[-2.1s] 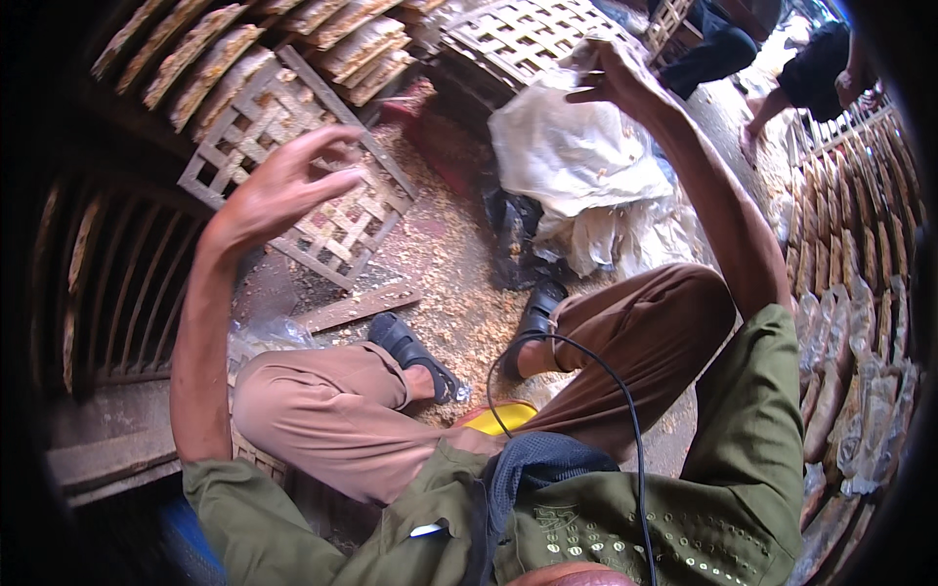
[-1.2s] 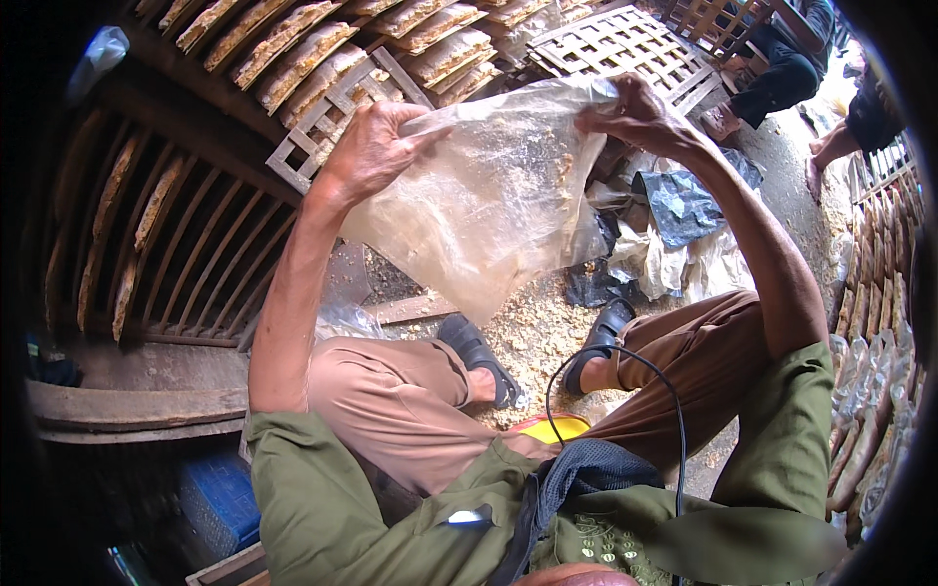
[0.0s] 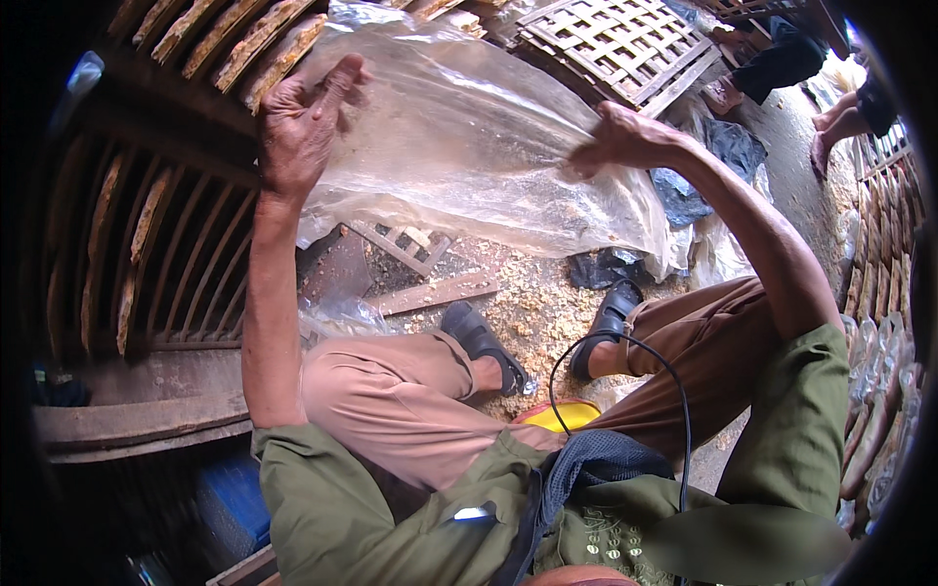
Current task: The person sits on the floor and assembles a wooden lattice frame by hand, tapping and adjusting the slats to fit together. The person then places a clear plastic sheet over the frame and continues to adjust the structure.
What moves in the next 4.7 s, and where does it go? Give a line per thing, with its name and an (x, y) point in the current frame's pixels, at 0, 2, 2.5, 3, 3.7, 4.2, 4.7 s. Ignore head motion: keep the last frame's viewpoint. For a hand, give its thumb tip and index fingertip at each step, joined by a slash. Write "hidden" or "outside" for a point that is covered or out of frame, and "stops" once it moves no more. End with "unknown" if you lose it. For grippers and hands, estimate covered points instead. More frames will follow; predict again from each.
clear plastic sheet: (469, 146) (481, 142) (511, 148) (439, 150) (375, 173) (263, 386) (302, 424)
left hand: (358, 68)/(367, 65) (356, 82)/(370, 87) (492, 79)/(483, 62) (236, 84)/(242, 86) (191, 208)/(204, 206) (185, 422)/(180, 420) (249, 468)/(244, 470)
right hand: (568, 163)/(589, 153) (615, 98)/(612, 88) (515, 117)/(523, 83) (627, 127)/(635, 117) (586, 73)/(576, 64) (328, 234)/(335, 223) (339, 326)/(342, 321)

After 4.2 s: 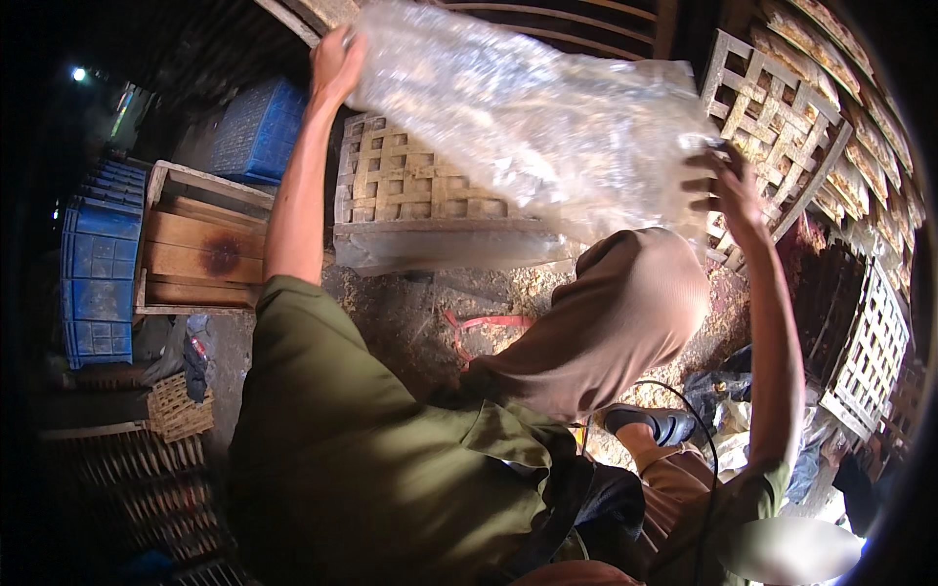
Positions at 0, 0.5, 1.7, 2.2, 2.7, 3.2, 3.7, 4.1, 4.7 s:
clear plastic sheet: (535, 129) (445, 167) (452, 147) (452, 147) hidden hidden hidden hidden hidden
wooden lattice frame: (765, 146) (765, 146) (759, 153) (542, 76) (425, 150) (487, 147) (487, 147) hidden hidden
clear plastic sheet: hidden hidden hidden hidden hidden (761, 448) (761, 448) (761, 448) (859, 439)
left hand: (361, 30)/(354, 24) (331, 123)/(324, 118) (704, 143)/(699, 132) (454, 129)/(454, 121) (381, 218)/(382, 224) (483, 125)/(481, 119) (764, 304)/(782, 286) (734, 312)/(747, 296) (804, 360)/(827, 315)
right hand: (712, 152)/(704, 143) (580, 166)/(580, 164) (770, 413)/(780, 399) (788, 416)/(802, 396) (787, 401)/(791, 397) (803, 405)/(808, 408) (793, 405)/(794, 414) (720, 464)/(736, 438) (883, 379)/(878, 393)

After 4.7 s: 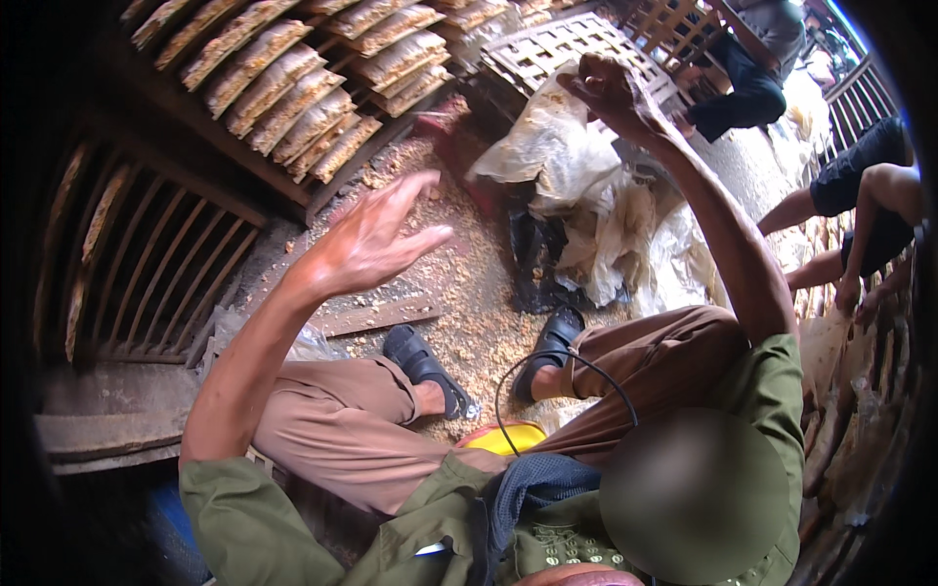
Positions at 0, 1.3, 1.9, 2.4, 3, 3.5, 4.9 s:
clear plastic sheet: (557, 154) (431, 210) (468, 232) (467, 207) (500, 194) (487, 240) (439, 244)
left hand: (440, 234)/(419, 181) (403, 150)/(412, 145) (445, 151)/(450, 146) (436, 193)/(444, 192) (466, 202)/(452, 195) (437, 218)/(436, 216) (410, 205)/(406, 194)
right hand: (544, 81)/(567, 86) (474, 144)/(465, 137) (466, 134)/(459, 141) (522, 86)/(503, 81) (520, 112)/(510, 103) (585, 102)/(592, 51) (491, 175)/(500, 180)

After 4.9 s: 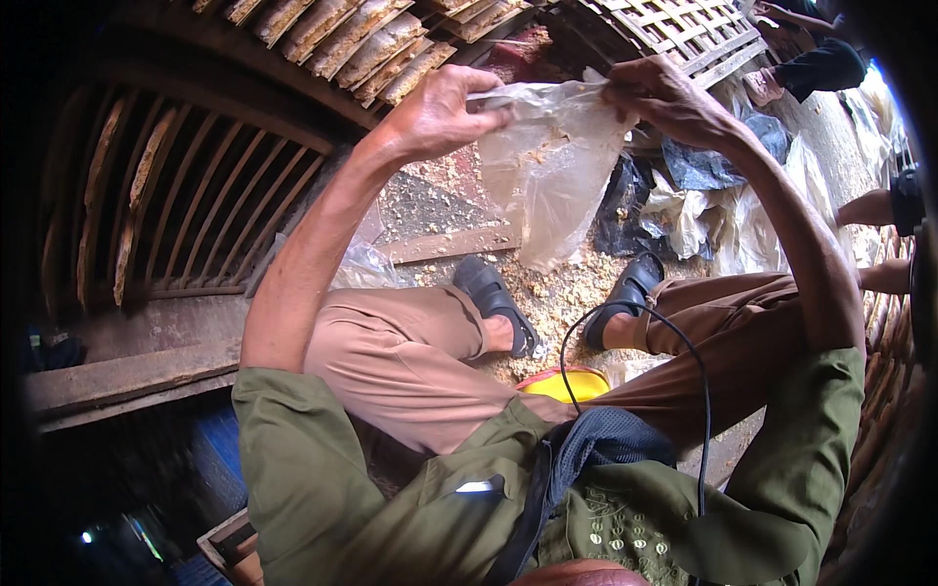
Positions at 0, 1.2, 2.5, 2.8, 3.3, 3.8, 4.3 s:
clear plastic sheet: (550, 161) (559, 135) (598, 143) (565, 170) (552, 178) (545, 176) (557, 161)
left hand: (512, 120)/(507, 110) (518, 129)/(517, 109) (538, 133)/(536, 97) (548, 106)/(555, 115) (558, 105)/(555, 121) (543, 90)/(539, 121) (541, 94)/(542, 122)
right hand: (603, 99)/(610, 106) (607, 56)/(599, 78) (597, 74)/(602, 85) (578, 147)/(570, 37) (587, 61)/(573, 77) (575, 88)/(564, 107) (575, 81)/(570, 112)

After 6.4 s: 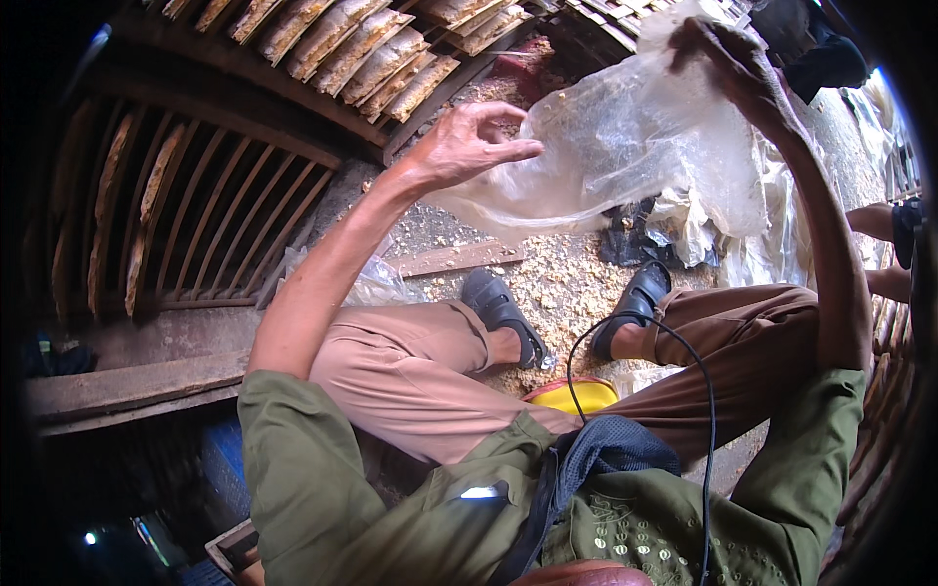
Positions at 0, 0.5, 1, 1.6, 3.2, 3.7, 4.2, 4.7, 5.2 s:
clear plastic sheet: (623, 146) (629, 128) (585, 138) (573, 111) (525, 128) (516, 99) (506, 134) (456, 137) (268, 336)
left hand: (535, 154)/(520, 122) (522, 117)/(537, 119) (462, 108)/(451, 111) (410, 82)/(416, 83) (448, 51)/(450, 78) (438, 41)/(428, 51) (477, 32)/(489, 38) (260, 98)/(269, 93) (218, 337)/(222, 345)
right hand: (685, 25)/(675, 29) (679, 22)/(661, 33) (714, 37)/(700, 46) (715, 40)/(715, 58) (625, 53)/(614, 63) (634, 43)/(616, 35) (584, 149)/(583, 109) (623, 100)/(620, 73) (615, 142)/(601, 117)

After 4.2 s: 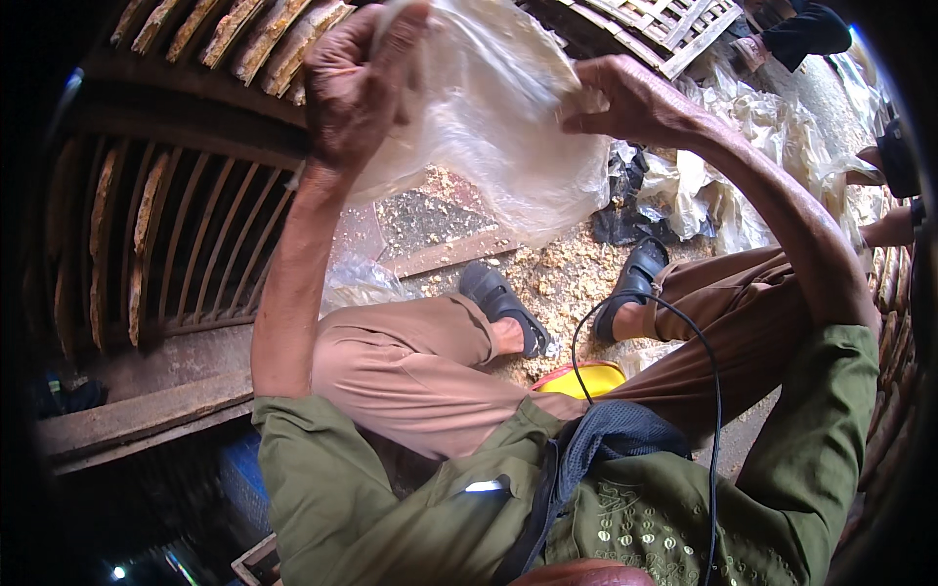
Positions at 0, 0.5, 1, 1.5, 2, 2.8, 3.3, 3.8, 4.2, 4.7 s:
clear plastic sheet: (484, 125) (436, 133) (268, 350) (292, 428) (302, 328) stops
wooden lattice frame: (660, 23) (660, 23) (660, 23) (660, 23) (660, 23) outside outside (428, 26) (407, 48) (428, 98)
left hand: (427, 26)/(442, 30) (234, 119)/(242, 113) (223, 357)/(228, 365) (296, 455)/(293, 464) (314, 396)/(294, 402) (302, 390)/(297, 382) (299, 186)/(313, 164) (369, 64)/(379, 58) (286, 68)/(301, 65) (308, 77)/(330, 72)
right hand: (559, 130)/(555, 91) (598, 78)/(592, 51) (593, 120)/(577, 97) (591, 144)/(581, 133) (637, 137)/(634, 125) (648, 34)/(656, 42) outside (441, 128)/(438, 114) (422, 247)/(427, 235) (564, 47)/outside

